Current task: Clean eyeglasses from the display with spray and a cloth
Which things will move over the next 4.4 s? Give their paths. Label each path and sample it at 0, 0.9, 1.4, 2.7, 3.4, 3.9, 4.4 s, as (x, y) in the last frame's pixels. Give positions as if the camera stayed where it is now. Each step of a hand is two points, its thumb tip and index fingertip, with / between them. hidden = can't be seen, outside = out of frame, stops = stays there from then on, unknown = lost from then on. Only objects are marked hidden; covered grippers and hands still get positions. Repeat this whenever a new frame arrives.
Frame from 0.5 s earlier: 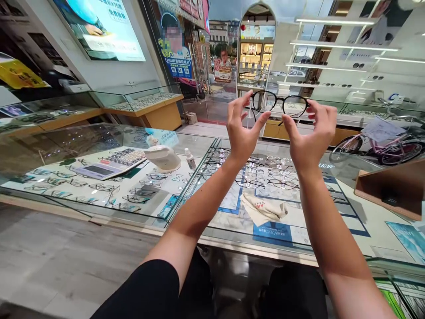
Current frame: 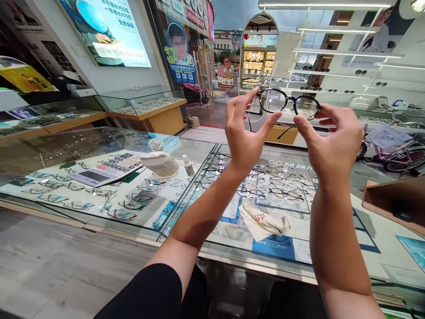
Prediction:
black round-framed eyeglasses: (290, 105) (278, 114) (272, 140) (265, 161) (270, 172) (267, 165) (263, 162)
left hand: (277, 117)/(259, 83) (271, 125)/(253, 104) (267, 147)/(246, 126) (262, 166)/(250, 149) (271, 177)/(265, 154) (270, 171)/(265, 174) (267, 168)/(261, 169)
right hand: (300, 122)/(314, 104) (285, 127)/(303, 110) (304, 142)/(294, 139) (282, 164)/(280, 158) (274, 173)/(272, 172) (269, 168)/(268, 169) (264, 172)/(262, 170)

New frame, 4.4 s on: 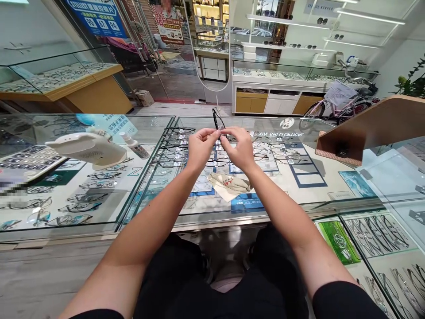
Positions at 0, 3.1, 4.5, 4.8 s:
black round-framed eyeglasses: (218, 127) hidden (219, 136) (220, 134)
left hand: (223, 131)/(219, 135) (252, 162)/(252, 157) (221, 135)/(220, 138) (221, 134)/(220, 138)

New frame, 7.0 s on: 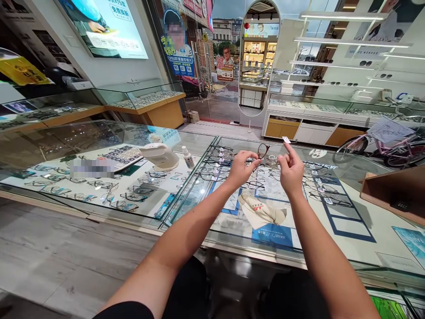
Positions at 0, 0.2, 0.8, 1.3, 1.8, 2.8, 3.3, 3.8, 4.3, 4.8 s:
black round-framed eyeglasses: (267, 156) (262, 155) (263, 156) (269, 155) (268, 155) (271, 156) (273, 155) (275, 153) (270, 156) (263, 161)
small spray bottle: (188, 158) (188, 158) (188, 158) (188, 158) (187, 153) (239, 154) (246, 149) (239, 155) (233, 155) (246, 159)
left hand: (261, 160)/(259, 161) (260, 158)/(259, 159) (262, 162)/(263, 160) (215, 138)/(204, 130) (193, 143)/(180, 146) (243, 145)/(246, 147) (256, 153)/(252, 140) (233, 137)/(244, 158) (219, 136)/(233, 159) (250, 146)/(250, 162)
right hand: (278, 156)/(281, 143) (266, 161)/(265, 151) (257, 165)/(256, 158) (263, 161)/(262, 158) (263, 162)/(261, 159) (267, 159)/(265, 156) (269, 158)/(266, 158) (273, 155)/(268, 156) (269, 157)/(263, 159) (263, 160)/(258, 166)

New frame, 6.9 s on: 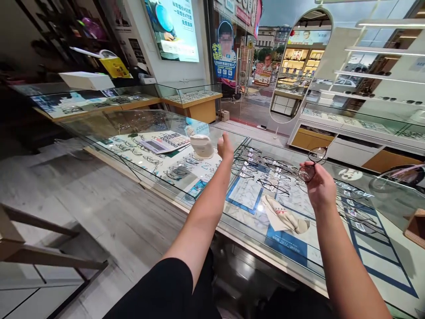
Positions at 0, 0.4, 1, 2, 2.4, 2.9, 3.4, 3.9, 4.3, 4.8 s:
black round-framed eyeglasses: (312, 164) (310, 163) (296, 166) (310, 164) (311, 163) (311, 164) (312, 163) (315, 162) (326, 160) (325, 161)
small spray bottle: hidden hidden (295, 143) (307, 132) (235, 142) (221, 147) (223, 146) (226, 149) stops
beige cleaning cloth: (284, 218) (284, 218) (284, 218) (284, 218) (284, 218) (284, 218) (284, 218) (290, 215) (285, 209) (274, 187)
right hand: (316, 164)/(307, 164) (313, 164)/(305, 164) (300, 165)/(291, 166) (312, 163)/(309, 161) (314, 163)/(309, 160) (314, 163)/(310, 162) (315, 163)/(310, 161) (318, 161)/(313, 160) (330, 160)/(325, 158) (329, 160)/(323, 159)

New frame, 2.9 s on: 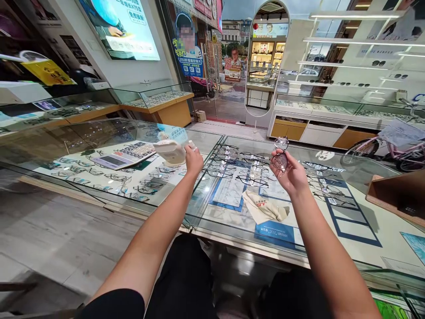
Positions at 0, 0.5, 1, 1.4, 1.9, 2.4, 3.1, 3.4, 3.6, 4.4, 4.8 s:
black round-framed eyeglasses: (281, 153) (282, 152) (284, 151) (294, 147) (293, 148) (291, 149) (281, 153) (278, 154) (275, 154) (266, 157) (266, 161)
beige cleaning cloth: (265, 208) (265, 208) (271, 206) (266, 202) (250, 183) (253, 173) (257, 161) (262, 155) (261, 156) (260, 162) (265, 161)
left hand: (197, 148)/(194, 146) (201, 148)/(187, 140) (279, 221)/(277, 209) (274, 190)/(268, 197) (264, 175)/(257, 169) unknown
right hand: (284, 152)/(279, 151) (285, 151)/(280, 150) (287, 149)/(282, 149) (298, 146)/(293, 145) (296, 147)/(290, 147) (293, 148)/(287, 148) (285, 152)/(277, 154) (281, 154)/(272, 154) (279, 154)/(271, 155) (269, 160)/(261, 163) (268, 160)/(262, 164)

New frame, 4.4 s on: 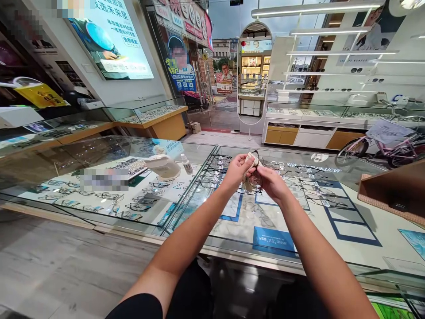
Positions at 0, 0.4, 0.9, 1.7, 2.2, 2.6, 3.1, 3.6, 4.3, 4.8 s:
left hand: (257, 157)/(250, 159) (257, 163)/(255, 165) (252, 156)/(252, 165) (252, 159)/(252, 162) (251, 154)/(250, 162) (252, 158)/(253, 159) (257, 164)/(255, 162) (250, 155)/(252, 166) (252, 158)/(254, 167) (255, 165)/(256, 164)

